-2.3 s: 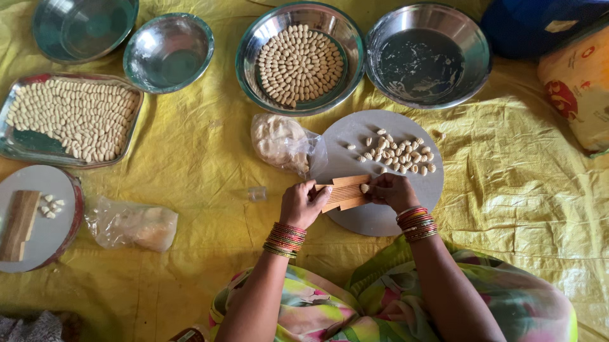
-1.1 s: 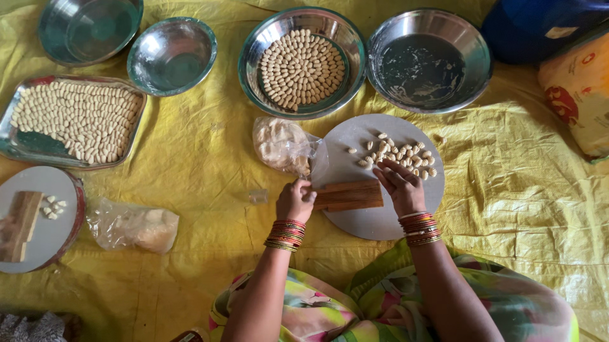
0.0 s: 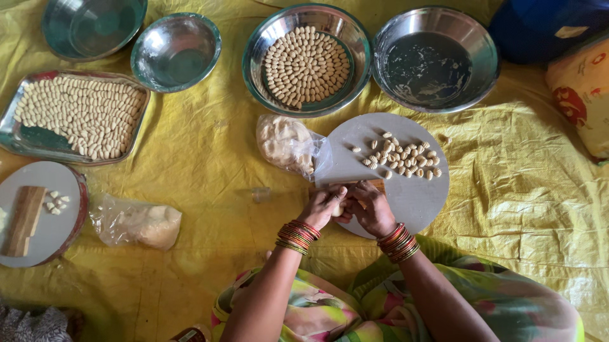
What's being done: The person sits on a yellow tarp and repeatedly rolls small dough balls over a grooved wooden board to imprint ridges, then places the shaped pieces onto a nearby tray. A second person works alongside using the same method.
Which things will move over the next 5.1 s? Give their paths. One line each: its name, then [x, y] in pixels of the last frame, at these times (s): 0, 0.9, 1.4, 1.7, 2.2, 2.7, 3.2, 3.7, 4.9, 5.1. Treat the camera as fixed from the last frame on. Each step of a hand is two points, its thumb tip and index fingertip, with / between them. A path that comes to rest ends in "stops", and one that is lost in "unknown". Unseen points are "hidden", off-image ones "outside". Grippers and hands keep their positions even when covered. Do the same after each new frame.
grooved wooden board: [356, 190] [356, 190] [356, 190] [356, 190] [356, 190] [356, 190] [354, 198] [352, 195] [344, 195] [345, 195]
small dough piece: hidden hidden [378, 177] [379, 181] [378, 179] [377, 178] [377, 181] hidden [356, 193] [358, 193]
left hand: [343, 188]/[352, 191] [343, 197]/[333, 170] [318, 175]/[320, 190] [327, 187]/[321, 195] [321, 188]/[314, 192] [309, 190]/[301, 183] [324, 193]/[307, 188] [331, 186]/[318, 198] stops
right hand: [348, 204]/[346, 197] [392, 176]/[399, 169] [386, 177]/[382, 176] [387, 179]/[383, 177] [381, 179]/[378, 178] [382, 177]/[377, 177] [383, 176]/[379, 177] [376, 187]/[375, 182] [360, 193]/[360, 188] [363, 192]/[361, 188]

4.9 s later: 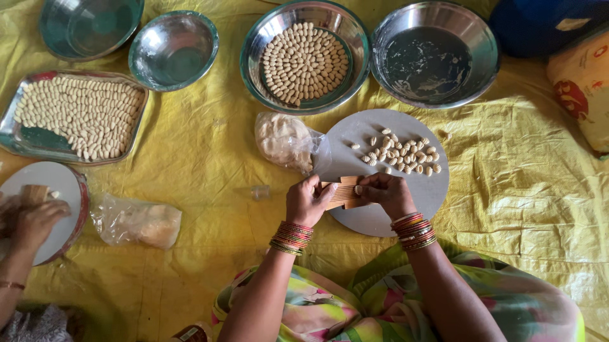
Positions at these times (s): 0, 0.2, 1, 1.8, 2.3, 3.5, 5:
left hand: [336, 185]/[319, 196] [336, 184]/[318, 195] [337, 187]/[318, 195] [332, 187]/[316, 195] [328, 188]/[311, 196] [327, 177]/[348, 179] [331, 185]/[331, 168]
right hand: [362, 190]/[362, 185] [364, 189]/[363, 184] [374, 188]/[373, 187] [361, 190]/[372, 186] [364, 194]/[369, 185] [338, 212]/[338, 192] [388, 175]/[383, 172]

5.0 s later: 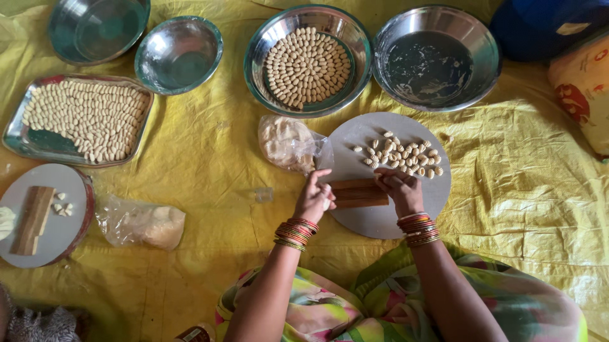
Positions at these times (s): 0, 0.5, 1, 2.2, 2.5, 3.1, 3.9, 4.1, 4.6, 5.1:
grooved wooden board: [356, 193] [356, 193] [356, 193] [347, 188] stops
small dough piece: [378, 175] [379, 177] [373, 178] hidden hidden hidden [358, 185] [361, 185] [359, 183] [357, 181]
left hand: [330, 185]/[330, 169] [319, 185]/[317, 180] [318, 191]/[309, 177] [335, 184]/[329, 187] [336, 184]/[329, 185] [336, 184]/[319, 177] [335, 184]/[318, 179] [336, 184]/[320, 179] [335, 182]/[329, 183] [332, 181]/[325, 184]
right hand: [387, 176]/[381, 172] [382, 173]/[379, 174] [374, 177]/[372, 177] [362, 184]/[360, 181] [350, 189]/[350, 185] [354, 186]/[354, 182] [361, 185]/[365, 184] [365, 185]/[368, 184] [358, 185]/[366, 182] [361, 184]/[364, 178]

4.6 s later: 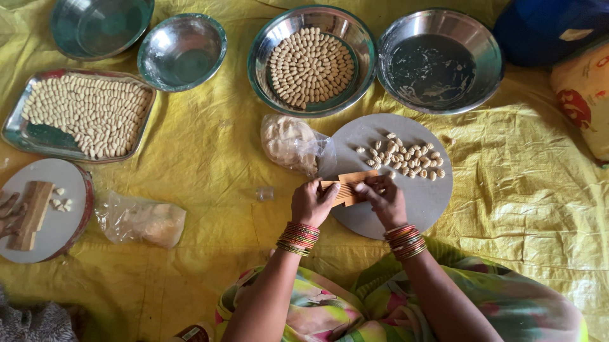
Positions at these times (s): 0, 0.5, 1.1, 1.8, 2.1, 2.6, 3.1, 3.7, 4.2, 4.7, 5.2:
small dough piece: [362, 185] [361, 183] [362, 183] [403, 180] [419, 179] stops
left hand: [338, 184]/[332, 185] [336, 182]/[328, 185] [331, 185]/[319, 188] [325, 194]/[306, 198] [315, 192]/[304, 190] [336, 184]/[347, 185] [329, 183]/[334, 183] [332, 185]/[336, 186] [324, 176]/[343, 182] [347, 193]/[356, 197] [347, 192]/[347, 178]
right hand: [360, 187]/[368, 184] [364, 186]/[367, 181] [363, 187]/[365, 178] [418, 173]/[415, 171] [424, 173]/[422, 169] [338, 214]/[339, 196] [419, 175]/[419, 174] [422, 176]/[424, 176] [337, 216]/[338, 193] [352, 206]/[349, 198] [358, 195]/[357, 187]

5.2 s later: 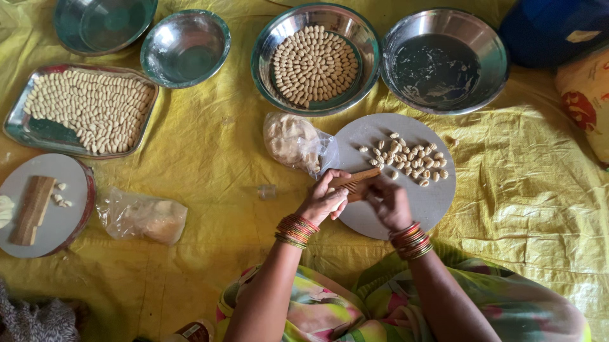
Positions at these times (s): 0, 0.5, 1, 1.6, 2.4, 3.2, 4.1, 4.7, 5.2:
small dough piece: hidden [384, 174] [388, 174] [374, 180] hidden hidden [370, 182] stops
left hand: [349, 190]/[350, 176] [322, 174]/[328, 173] [324, 181]/[320, 176] [332, 180]/[335, 183] [350, 193]/[346, 198] [338, 191]/[337, 195] [322, 171]/[319, 187] [326, 181]/[320, 165] [316, 192]/[311, 177]
right hand: [361, 193]/[359, 185] [391, 174]/[388, 169] [395, 176]/[396, 171] [376, 187]/[375, 180] [356, 201]/[357, 187] [366, 196]/[363, 190] [375, 184]/[375, 173] stops

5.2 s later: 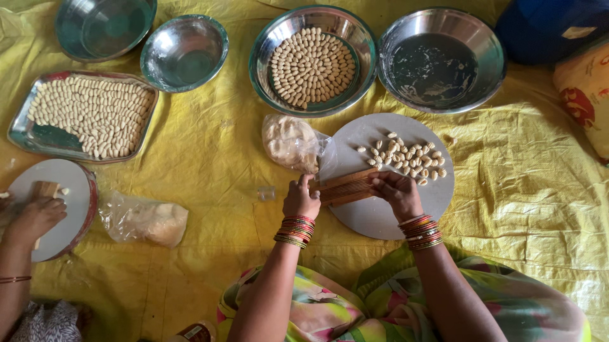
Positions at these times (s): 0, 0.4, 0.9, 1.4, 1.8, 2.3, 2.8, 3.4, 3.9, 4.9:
small dough piece: [373, 181] [379, 183] [381, 177] [373, 181] [366, 184] [358, 189] [361, 188] [358, 191] [367, 193] hidden
left hand: [316, 192]/[310, 178] [323, 201]/[304, 182] [335, 181]/[325, 192] [337, 185]/[323, 197] [333, 185]/[320, 198] [332, 185]/[317, 198] [331, 187]/[316, 200] [330, 185]/[323, 192] [324, 188]/[314, 194] [340, 180]/[353, 184]
right hand: [377, 181]/[372, 177] [384, 176]/[383, 179] [386, 172]/[381, 175] [359, 190]/[355, 186] [357, 190]/[357, 185] [362, 187]/[362, 184] [367, 188]/[368, 187] [360, 191]/[363, 184] [368, 195]/[368, 188] [338, 210]/[338, 195]

